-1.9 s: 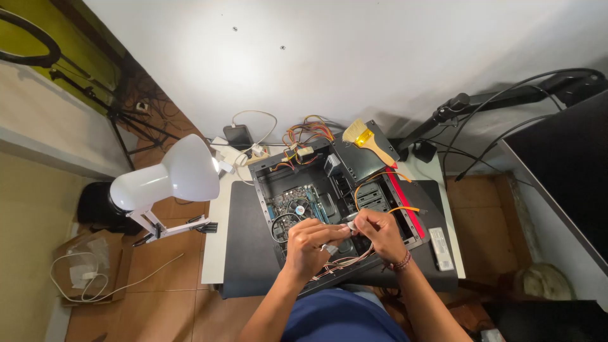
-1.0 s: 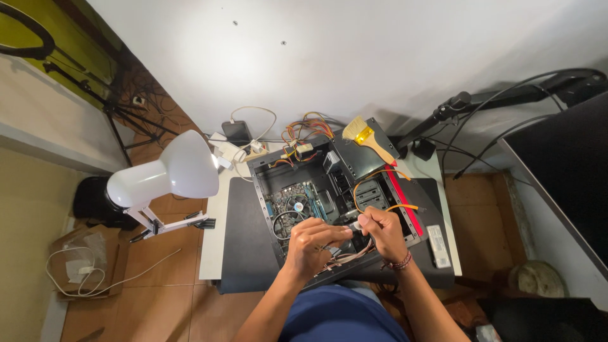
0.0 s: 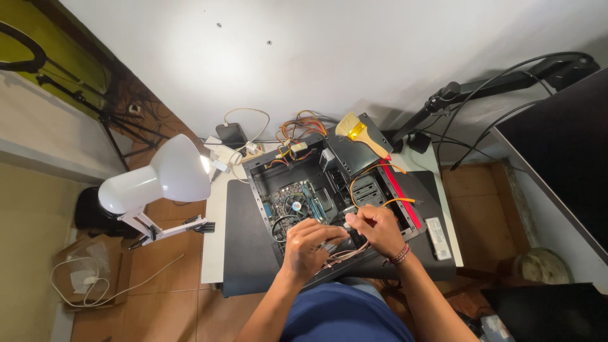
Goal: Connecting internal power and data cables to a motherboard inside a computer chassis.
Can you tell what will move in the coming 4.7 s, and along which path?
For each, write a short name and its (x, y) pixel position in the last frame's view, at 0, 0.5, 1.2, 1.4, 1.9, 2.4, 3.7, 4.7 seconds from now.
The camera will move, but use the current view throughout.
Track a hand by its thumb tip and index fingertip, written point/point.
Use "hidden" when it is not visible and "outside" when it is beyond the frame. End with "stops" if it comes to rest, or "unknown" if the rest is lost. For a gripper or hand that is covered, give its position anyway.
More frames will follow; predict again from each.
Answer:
red toothbrush with white bristles: (359, 223) (361, 231) (351, 217) (358, 207) (367, 245) (365, 257) (367, 224) (358, 221)
black connector cables with white labels: (296, 228) (318, 236) (319, 227) (318, 219) (329, 238) (326, 234) (326, 236) (332, 230)
left hand: (335, 241)/(342, 234) (343, 241)/(336, 236) (343, 236)/(329, 231) (336, 227)/(329, 223) (333, 241)/(335, 227) (312, 236)/(330, 238) (330, 241)/(332, 233) (330, 231)/(330, 227)
right hand: (350, 217)/(362, 230) (353, 220)/(366, 234) (344, 212)/(350, 223) (348, 206)/(347, 210) (332, 244)/(332, 230) (329, 237)/(330, 222) (367, 224)/(359, 223) (344, 225)/(356, 217)

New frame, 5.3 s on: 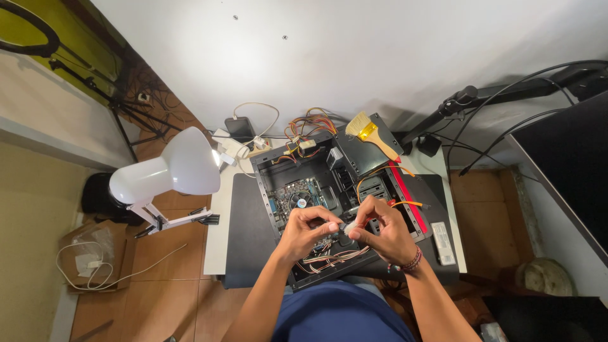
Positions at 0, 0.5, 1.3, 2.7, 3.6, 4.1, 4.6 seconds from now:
red toothbrush with white bristles: (364, 226) (368, 222) (383, 212) hidden (356, 232) (354, 212) (360, 214)
black connector cables with white labels: (338, 229) (339, 229) (328, 223) (316, 207) (332, 203) (331, 211) (328, 208)
left hand: (337, 227)/(338, 225) (336, 226)/(337, 225) (345, 224)/(341, 218) (287, 184)/(297, 183) (323, 194)/(325, 187) (332, 213)/(332, 204) (332, 215)/(328, 196)
right hand: (348, 235)/(362, 226) (352, 230)/(364, 222) (354, 220)/(364, 216) (330, 234)/(328, 220) (336, 217)/(340, 208) (352, 212)/(350, 206) (345, 208)/(352, 209)

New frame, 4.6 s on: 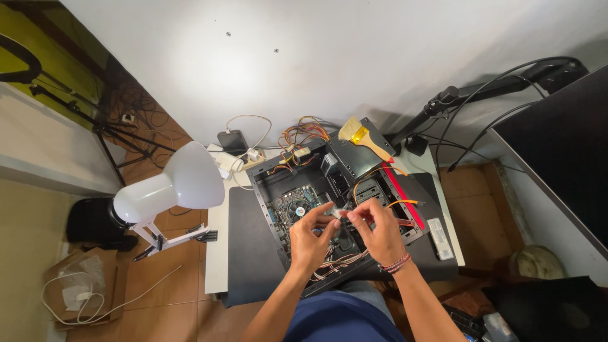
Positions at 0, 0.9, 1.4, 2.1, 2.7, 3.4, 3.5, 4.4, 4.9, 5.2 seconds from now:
red toothbrush with white bristles: (366, 218) (367, 214) (371, 212) (369, 215) (362, 219) (358, 212) (360, 212) (365, 218) (373, 209) (352, 219)
left hand: (338, 222)/(331, 203) (337, 226)/(332, 205) (338, 227)/(335, 207) (339, 226)/(334, 205) (334, 221)/(338, 211) (334, 221)/(339, 215) (333, 221)/(338, 214) (321, 218)/(323, 209) (330, 224)/(337, 220) (327, 225)/(332, 217)
right hand: (351, 213)/(357, 214) (352, 213)/(358, 214) (357, 205)/(364, 208) (357, 212)/(362, 213) (351, 219)/(354, 219) (352, 211)/(355, 213) (356, 209)/(355, 209) (350, 211)/(352, 213) (356, 205)/(359, 191) (346, 220)/(346, 216)

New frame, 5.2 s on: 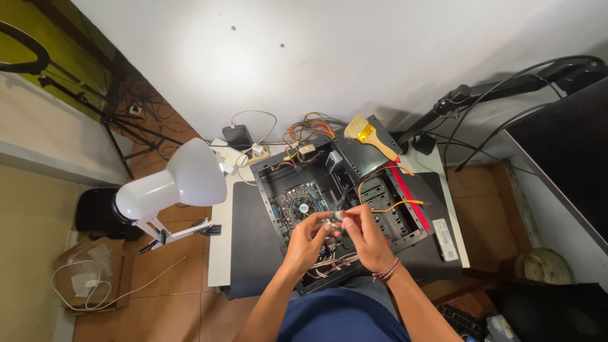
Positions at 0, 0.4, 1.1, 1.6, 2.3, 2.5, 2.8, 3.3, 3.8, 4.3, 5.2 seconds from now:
red toothbrush with white bristles: (353, 219) (355, 224) (352, 225) (361, 217) (365, 214) (359, 226) (359, 220) (357, 211) (358, 204) (358, 205) (345, 222)
left hand: (329, 224)/(334, 215) (326, 227)/(330, 220) (323, 227)/(326, 215) (330, 231)/(329, 214) (336, 236)/(336, 219) (333, 233)/(336, 216) (334, 230)/(337, 217) (329, 231)/(335, 214) (322, 230)/(334, 215) (332, 232)/(336, 229) (332, 229)/(333, 224)
right hand: (348, 220)/(348, 216) (333, 222)/(339, 222) (335, 224)/(334, 220) (344, 214)/(343, 206) (354, 213)/(352, 205) (347, 228)/(343, 221) (346, 223)/(342, 215) (351, 211)/(347, 204) (349, 203)/(344, 203) (347, 204)/(341, 199) (340, 223)/(330, 212)

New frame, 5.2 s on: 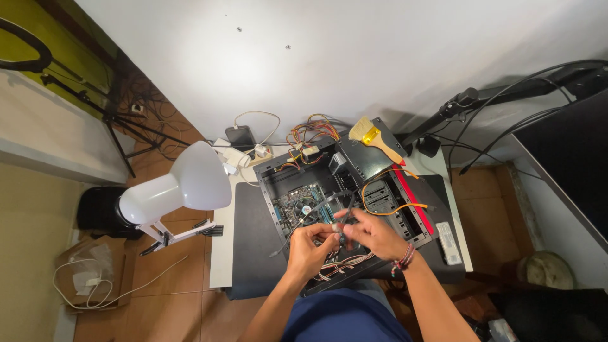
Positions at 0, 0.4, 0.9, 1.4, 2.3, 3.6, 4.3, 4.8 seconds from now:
red toothbrush with white bristles: (351, 228) (351, 238) (361, 216) (368, 209) (373, 207) (369, 212) (361, 234) (361, 237)
black connector cables with white labels: (339, 225) (346, 227) (348, 229) (353, 232) (353, 232) (345, 215) (352, 228) (353, 227)
left hand: (337, 235)/(339, 230) (341, 239)/(341, 233) (341, 243)/(343, 235) (343, 248)/(346, 240) (345, 249)/(347, 241) (338, 218)/(340, 213) (349, 239)/(352, 249) (344, 242)/(349, 249)
right hand: (346, 229)/(336, 218) (347, 240)/(336, 227) (360, 218)/(351, 202) (368, 210)/(361, 200) (373, 207)/(365, 198) (361, 215)/(354, 202) (362, 238)/(351, 234) (360, 237)/(343, 227)

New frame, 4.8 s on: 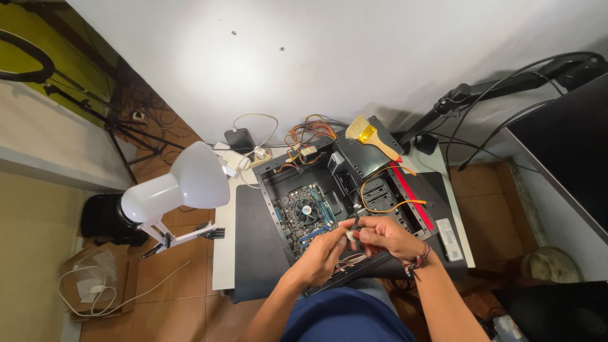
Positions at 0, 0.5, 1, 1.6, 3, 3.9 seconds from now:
red toothbrush with white bristles: (361, 235) (364, 235) (367, 225) (369, 216) (388, 202) (363, 206)
black connector cables with white labels: (352, 225) (352, 223) (360, 236) (350, 226) (344, 219) (344, 216)
left hand: (344, 240)/(349, 247) (342, 245)/(345, 252) (341, 253)/(342, 262) (345, 234)/(352, 239) (336, 234)/(338, 223) (344, 222)/(345, 220)
right hand: (359, 234)/(343, 225) (362, 234)/(345, 225) (367, 229)/(355, 215) (358, 222)/(348, 216) (370, 198)/(369, 199) (360, 206)/(355, 201)

